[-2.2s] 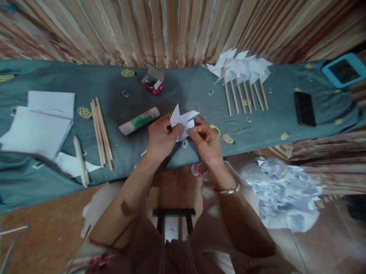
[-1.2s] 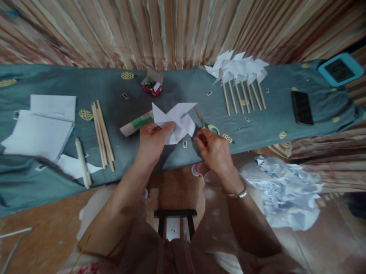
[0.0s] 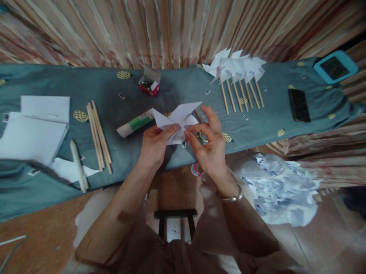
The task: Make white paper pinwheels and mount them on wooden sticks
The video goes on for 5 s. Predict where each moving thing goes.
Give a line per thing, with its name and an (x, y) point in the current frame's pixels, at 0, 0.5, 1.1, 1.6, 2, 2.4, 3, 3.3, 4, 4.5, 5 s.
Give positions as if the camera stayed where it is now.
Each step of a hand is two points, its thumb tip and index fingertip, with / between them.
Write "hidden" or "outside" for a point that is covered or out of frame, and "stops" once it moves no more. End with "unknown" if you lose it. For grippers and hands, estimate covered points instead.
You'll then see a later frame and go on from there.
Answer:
white paper pinwheel: (179, 126) (180, 126) (181, 126) (181, 127) (180, 127) (178, 126) (154, 116) (155, 115) (160, 117) (161, 119) (163, 120)
left hand: (182, 126)/(178, 125) (182, 127)/(179, 125) (184, 129)/(179, 127) (184, 130)/(180, 126) (183, 129)/(179, 127) (179, 127)/(175, 125) (159, 119)/(152, 122) (161, 120)/(153, 123) (163, 120)/(157, 122) (165, 123)/(159, 123) (165, 123)/(162, 122)
right hand: (188, 133)/(185, 133) (187, 131)/(185, 132) (187, 131)/(185, 132) (187, 131)/(185, 132) (187, 132)/(184, 132) (190, 130)/(187, 129) (200, 137)/(198, 135) (200, 136)/(198, 134) (188, 144)/(184, 144) (190, 136)/(186, 136) (188, 144)/(184, 147)

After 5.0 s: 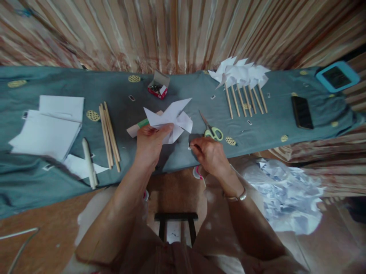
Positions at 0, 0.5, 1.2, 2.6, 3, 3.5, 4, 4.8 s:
white paper pinwheel: (172, 122) (177, 127) (184, 132) (185, 133) stops
left hand: (174, 125)/(171, 124) (179, 129)/(177, 126) (187, 135)/(183, 132) (191, 136)/(183, 133) (190, 134)/(183, 132) (190, 135)/(183, 134) (188, 134)/(183, 137) (187, 134)/(183, 138)
right hand: (193, 145)/(189, 148) (195, 139)/(192, 140) (188, 137)/(188, 136) (187, 136)/(187, 134) (186, 136)/(195, 119) (186, 137)/(194, 118) (186, 136)/(193, 121) (185, 136)/(191, 126)

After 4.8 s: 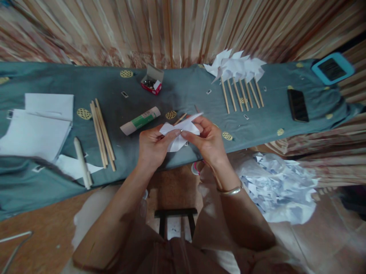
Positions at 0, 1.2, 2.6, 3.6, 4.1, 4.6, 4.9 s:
white paper pinwheel: (181, 131) (181, 131) (229, 131) (205, 142) (207, 142) (191, 148) (188, 149)
wooden stick: (177, 122) (177, 122) (177, 122) (173, 135) (170, 142) (186, 134) (194, 134)
small metal thumbtack: (181, 131) (181, 132) (231, 131) (208, 142) (210, 142) hidden hidden
left hand: (181, 130)/(178, 135) (183, 132)/(178, 129) (164, 127)/(166, 122) (180, 140)/(180, 137) (177, 138)/(179, 140) (182, 144)/(182, 140) (180, 151)/(182, 146)
right hand: (179, 132)/(186, 122) (181, 133)/(188, 121) (230, 130)/(228, 123) (208, 144)/(211, 136) (211, 144)/(214, 135) (202, 146)/(195, 145) (206, 144)/(198, 143)

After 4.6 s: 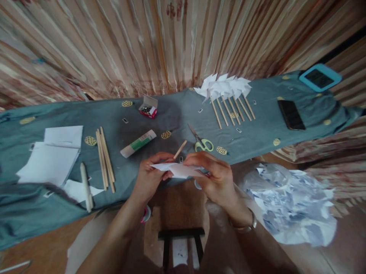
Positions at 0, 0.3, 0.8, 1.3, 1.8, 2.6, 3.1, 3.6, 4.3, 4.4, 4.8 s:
white paper pinwheel: (180, 170) (178, 170) (182, 168) (183, 167) (186, 159) (163, 169) (164, 178) (164, 179) (165, 178) (164, 179) (160, 174)
wooden stick: (173, 158) (180, 159) (185, 158) (186, 157) (175, 178) (157, 214) (164, 221) (166, 219) (166, 218) (166, 219) (160, 218)
small metal thumbtack: hidden hidden hidden hidden (189, 156) hidden hidden hidden hidden hidden (161, 174)
left hand: (175, 165)/(175, 161) (173, 171)/(175, 166) (175, 169)/(169, 178) (178, 167)/(171, 179) (179, 166)/(177, 169) (167, 191)/(166, 182) (170, 201)/(168, 194) (171, 202)/(170, 197) (171, 202)/(170, 195) (171, 201)/(170, 195) (167, 196)/(163, 193)
right hand: (191, 167)/(183, 168) (193, 165)/(185, 166) (199, 165)/(191, 163) (201, 165)/(191, 162) (191, 156)/(191, 154) (164, 171)/(166, 163) (169, 174)/(167, 172) (169, 175)/(168, 173) (170, 174)/(169, 172) (169, 175)/(169, 172) (159, 167)/(164, 163)

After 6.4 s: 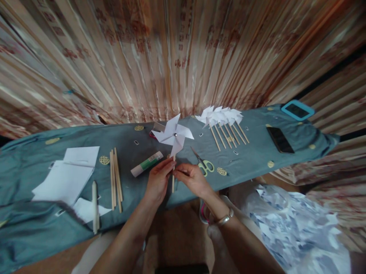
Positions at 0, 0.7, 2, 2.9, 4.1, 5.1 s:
white paper pinwheel: (175, 135) (186, 141) (179, 138) (181, 139) (190, 144) (184, 140)
wooden stick: (174, 166) (180, 172) (175, 167) (176, 170) (181, 174) (178, 170)
small metal thumbtack: (176, 135) (187, 141) (179, 138) (181, 139) (190, 144) (185, 140)
left hand: (177, 162)/(173, 159) (186, 169)/(180, 165) (181, 166)/(175, 162) (181, 167)/(176, 164) (187, 171)/(181, 168) (183, 168)/(178, 164)
right hand: (171, 174)/(172, 176) (200, 142)/(199, 143) (183, 152)/(186, 158) (204, 143)/(202, 155) (204, 144)/(204, 148) (194, 149)/(194, 153)

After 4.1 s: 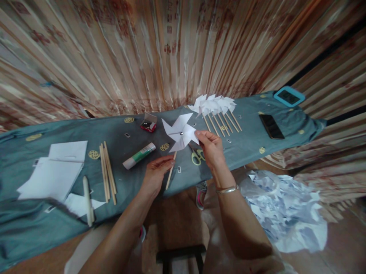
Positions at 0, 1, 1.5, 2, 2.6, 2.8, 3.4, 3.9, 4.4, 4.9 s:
white paper pinwheel: (181, 133) (175, 129) (174, 130) (174, 129) (176, 130) (181, 133) (179, 132) (177, 131) stops
small metal thumbtack: (181, 133) (175, 129) (174, 130) (175, 129) (176, 130) (181, 133) (179, 132) (177, 131) stops
right hand: (194, 132)/(195, 137) (184, 138)/(185, 143) (179, 141)/(182, 148) (175, 143)/(181, 154) (199, 131)/(199, 135) (196, 131)/(196, 133) (192, 133)/(193, 141) (189, 136)/(190, 144) (186, 138)/(186, 145) (182, 140)/(183, 146)

